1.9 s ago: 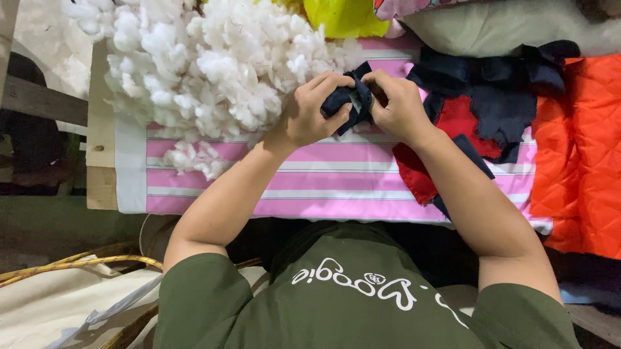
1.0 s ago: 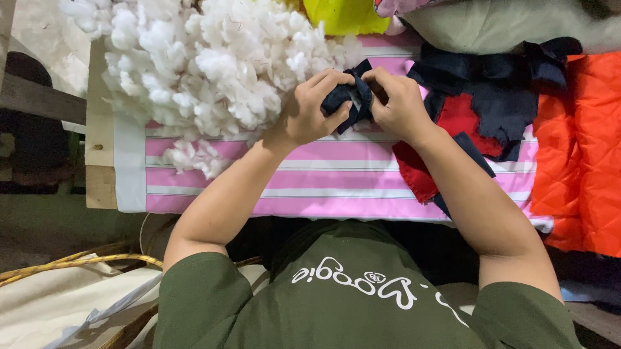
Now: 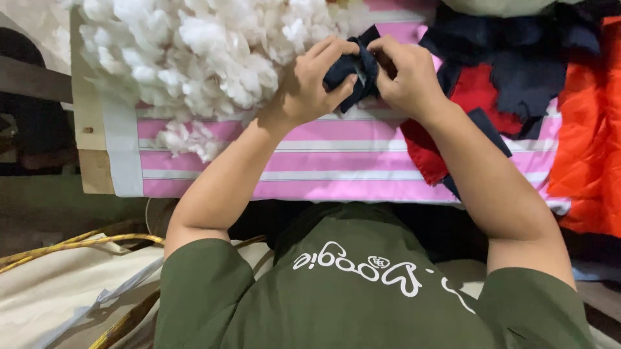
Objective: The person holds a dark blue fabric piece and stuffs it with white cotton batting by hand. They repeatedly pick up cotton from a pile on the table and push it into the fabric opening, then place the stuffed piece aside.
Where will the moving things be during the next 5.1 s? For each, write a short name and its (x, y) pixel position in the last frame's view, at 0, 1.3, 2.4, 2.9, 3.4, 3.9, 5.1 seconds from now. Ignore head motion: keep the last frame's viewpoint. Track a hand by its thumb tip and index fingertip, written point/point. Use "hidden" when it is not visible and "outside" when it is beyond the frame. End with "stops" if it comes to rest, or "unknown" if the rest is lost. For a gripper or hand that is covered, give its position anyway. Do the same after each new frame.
dark blue fabric piece: (365, 60) (370, 66) (383, 53) (389, 48) (395, 41) (382, 37) (370, 56)
dark blue fabric piece: (343, 78) (350, 87) (341, 70) (341, 65) (340, 64) (340, 90) (339, 108)
left hand: (356, 74)/(358, 53) (335, 72)/(356, 66) (359, 67)/(347, 65) (365, 69)/(352, 60) (360, 64)/(355, 58) (371, 84)/(362, 55) (342, 55)/(359, 53)
right hand: (382, 69)/(371, 55) (365, 61)/(363, 52) (393, 40)/(392, 34) (405, 36)/(411, 28) (390, 46)/(401, 40) (377, 60)/(375, 59) (375, 63)/(382, 47)

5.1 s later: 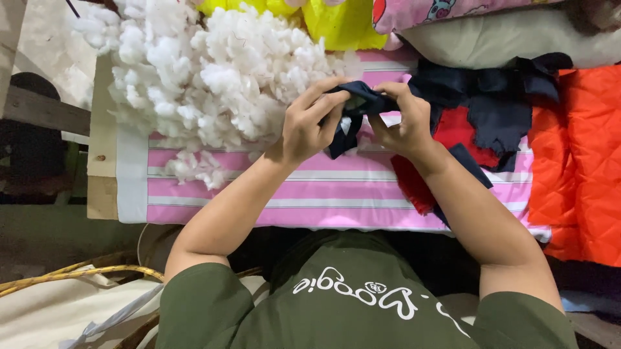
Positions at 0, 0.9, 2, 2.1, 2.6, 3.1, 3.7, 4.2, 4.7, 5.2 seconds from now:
dark blue fabric piece: (365, 98) (364, 107) (357, 100) (369, 95) (552, 32) (521, 59) stops
dark blue fabric piece: (343, 136) (339, 139) (339, 139) (340, 137) (378, 131) (400, 127) (400, 127) (350, 131) (333, 126) (330, 124)
left hand: (341, 96)/(355, 95) (365, 116)/(360, 107) (356, 105)/(355, 85) (356, 104)/(348, 75) (381, 131)/(375, 127) (446, 228)/(456, 224) (387, 137)/(390, 125) (348, 157)/(342, 125) (339, 149)/(337, 123) (328, 144)/(334, 123)
right hand: (368, 104)/(373, 91) (356, 115)/(361, 95) (371, 102)/(366, 91) (379, 93)/(374, 79) (592, 5)/(611, 41) (563, 43)/(575, 49) (522, 174)/(521, 177) (500, 161)/(499, 166) (378, 151)/(375, 127) (352, 128)/(344, 121)

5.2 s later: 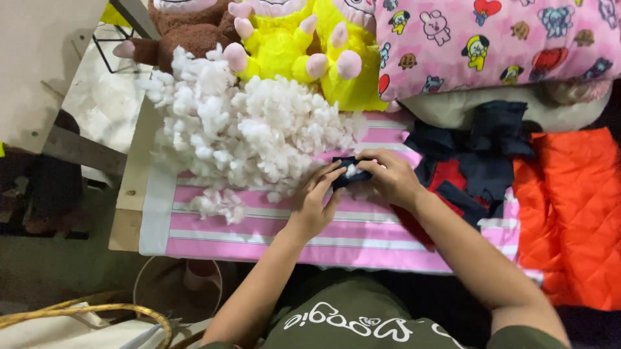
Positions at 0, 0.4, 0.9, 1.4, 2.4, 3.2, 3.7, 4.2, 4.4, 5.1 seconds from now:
dark blue fabric piece: (350, 171) (365, 164) (382, 147) (384, 147) (385, 145) (410, 132) (407, 131) (401, 133) (401, 135) (390, 146)
white cotton tuft: hidden hidden hidden hidden (381, 140) (367, 156) (372, 153) (368, 150) (372, 148) (366, 151)
left hand: (341, 187)/(348, 169) (366, 192)/(365, 147) (374, 151)/(388, 122) (381, 149)/(385, 140) (381, 153)/(379, 129) (372, 150)/(377, 134) (372, 157)/(369, 154) (373, 155)/(366, 152) (373, 146)/(377, 146) (369, 142)/(373, 139)
right hand: (362, 174)/(355, 168) (370, 169)/(367, 166) (385, 138)/(385, 130) (385, 147)/(393, 132) (395, 141)/(389, 135) (405, 129)/(402, 138) (386, 137)/(409, 124) (379, 140)/(386, 131) (380, 144)/(386, 134) (370, 155)/(374, 143)

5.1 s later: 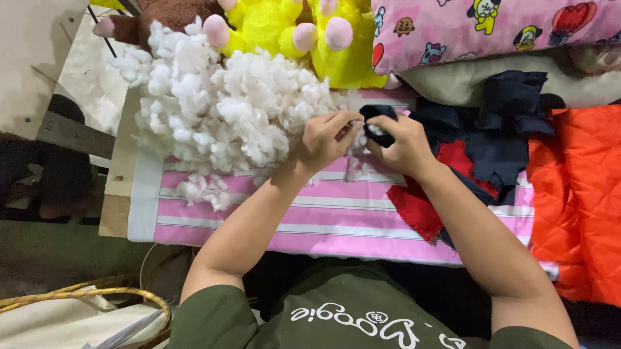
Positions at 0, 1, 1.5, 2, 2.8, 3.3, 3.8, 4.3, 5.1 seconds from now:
dark blue fabric piece: (379, 124) (378, 123) (366, 127) (364, 122) (365, 119) (367, 116) (388, 100) stops
white cotton tuft: (357, 131) (367, 121) hidden hidden hidden hidden hidden hidden hidden
white cotton tuft: (360, 170) (360, 170) (360, 170) (360, 170) (360, 170) (360, 170) hidden hidden (366, 128)
left hand: (361, 121)/(364, 118) (364, 124)/(369, 125) (369, 125)/(366, 128) (356, 119)/(367, 117) (364, 127)/(370, 117) (364, 123)/(372, 116) (377, 168)/(377, 158) (373, 129)/(372, 130) (358, 119)/(363, 121)
right hand: (365, 137)/(368, 123) (362, 139)/(368, 135) (363, 143)/(368, 130) (359, 141)/(366, 134) (367, 135)/(375, 129) (372, 129)/(374, 124) (391, 116)/(399, 111) (394, 115)/(402, 111) (392, 119)/(395, 106)

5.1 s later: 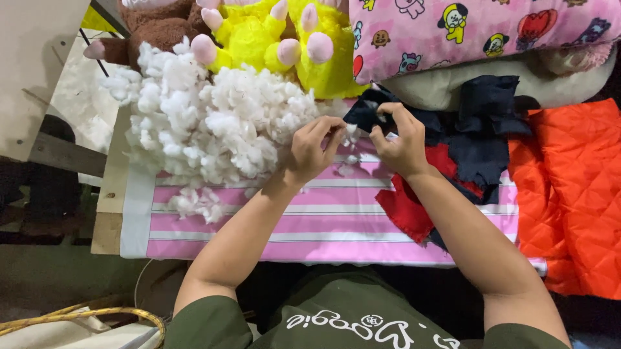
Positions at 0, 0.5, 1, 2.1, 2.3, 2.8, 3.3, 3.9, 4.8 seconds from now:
dark blue fabric piece: (370, 110) (352, 129) (349, 130) (377, 104) (376, 104) (353, 125) (349, 128) stops
left hand: (342, 127)/(347, 128) (345, 128)/(346, 131) (345, 137)/(352, 129) (349, 152)/(347, 139) (346, 147)/(348, 143) (359, 144)/(344, 100) (347, 130)/(349, 120) stops
right hand: (376, 125)/(378, 113) (353, 146)/(352, 129) (362, 141)/(355, 136) (375, 114)/(387, 102) (372, 116)/(386, 105) (351, 143)/(360, 135) (347, 141)/(354, 139) (348, 147)/(356, 137) (343, 147)/(346, 135)

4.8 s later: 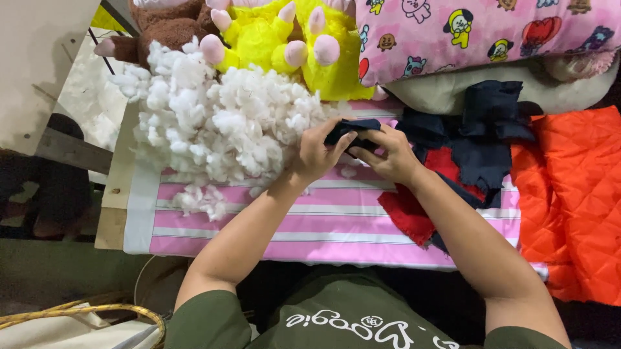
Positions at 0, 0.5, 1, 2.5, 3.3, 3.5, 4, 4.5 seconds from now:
left hand: (356, 131)/(357, 120) (356, 130)/(354, 128) (352, 132)/(354, 122) (342, 126)/(350, 121) (346, 128)/(348, 124) stops
right hand: (347, 147)/(351, 136) (355, 151)/(352, 138) (360, 142)/(367, 125) (369, 133)/(367, 124) (368, 131)/(361, 124) (364, 133)/(358, 128) (365, 137)/(361, 134) (363, 137)/(360, 136)

